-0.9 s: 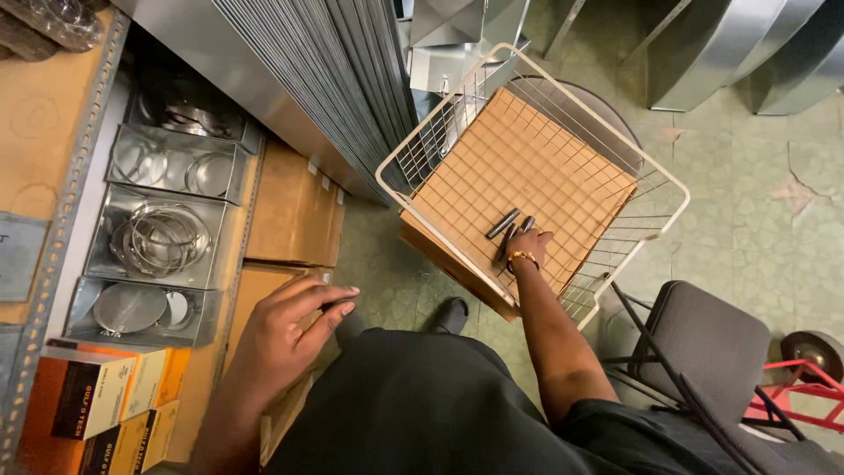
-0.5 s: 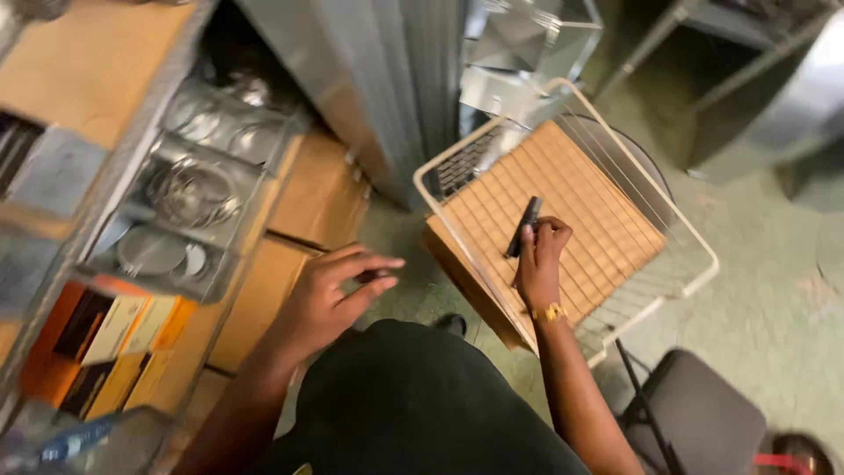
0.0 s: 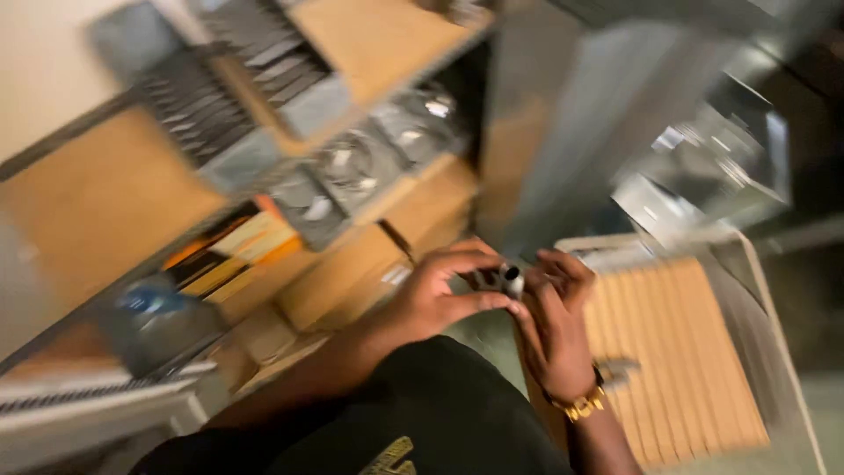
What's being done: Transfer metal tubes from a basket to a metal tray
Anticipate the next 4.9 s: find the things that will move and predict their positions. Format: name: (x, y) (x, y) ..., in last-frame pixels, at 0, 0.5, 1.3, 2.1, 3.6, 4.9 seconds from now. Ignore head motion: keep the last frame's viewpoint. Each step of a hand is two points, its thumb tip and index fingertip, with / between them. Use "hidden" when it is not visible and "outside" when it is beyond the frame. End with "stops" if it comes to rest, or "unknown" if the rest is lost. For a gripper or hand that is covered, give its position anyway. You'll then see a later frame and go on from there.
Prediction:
short metal tube: (512, 281) (217, 103) (225, 125) hidden hidden hidden
short metal tube: (612, 380) (612, 380) (612, 380) (612, 380) (459, 247) (232, 129)
left hand: (507, 305)/(508, 271) (225, 122)/(204, 95) (230, 140)/(217, 147) (520, 307)/(543, 287) (456, 251)/(459, 227) (232, 123)/(229, 118)
right hand: (509, 307)/(517, 289) (415, 241)/(416, 208) (464, 235)/(462, 223) (621, 389)/(614, 408) (443, 268)/(473, 266) (481, 216)/(489, 233)

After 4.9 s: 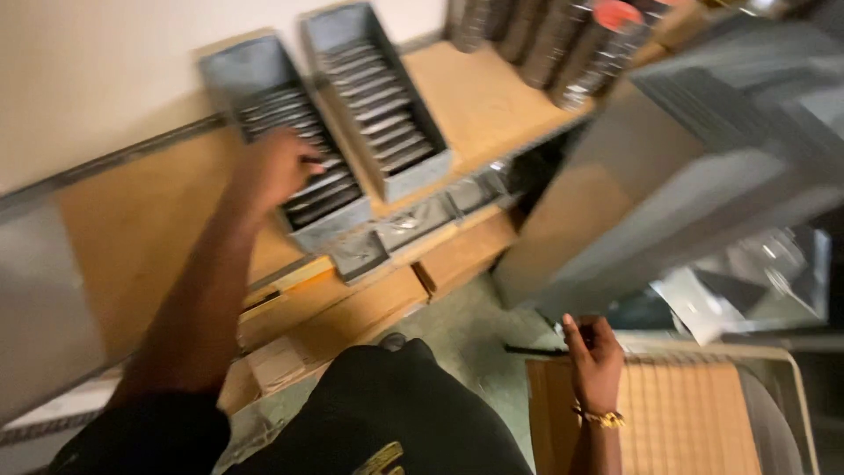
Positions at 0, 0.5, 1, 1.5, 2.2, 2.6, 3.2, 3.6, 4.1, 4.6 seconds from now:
short metal tube: outside outside outside outside outside (523, 419) (299, 121) (291, 141) hidden hidden
left hand: (321, 169)/(318, 161) (436, 203)/(442, 189) (634, 380)/(649, 367) (649, 412)/(661, 404) outside/(661, 466) (486, 382)/(488, 355) (291, 134)/(291, 133) (295, 144)/(299, 148) (374, 300)/(380, 297) (326, 289)/(334, 283)
right hand: (567, 317)/(572, 335) (606, 391)/(608, 415) outside outside outside (554, 427)/(564, 404) (473, 322)/(481, 308) (455, 296)/(464, 282) (441, 284)/(449, 267) (418, 308)/(425, 272)

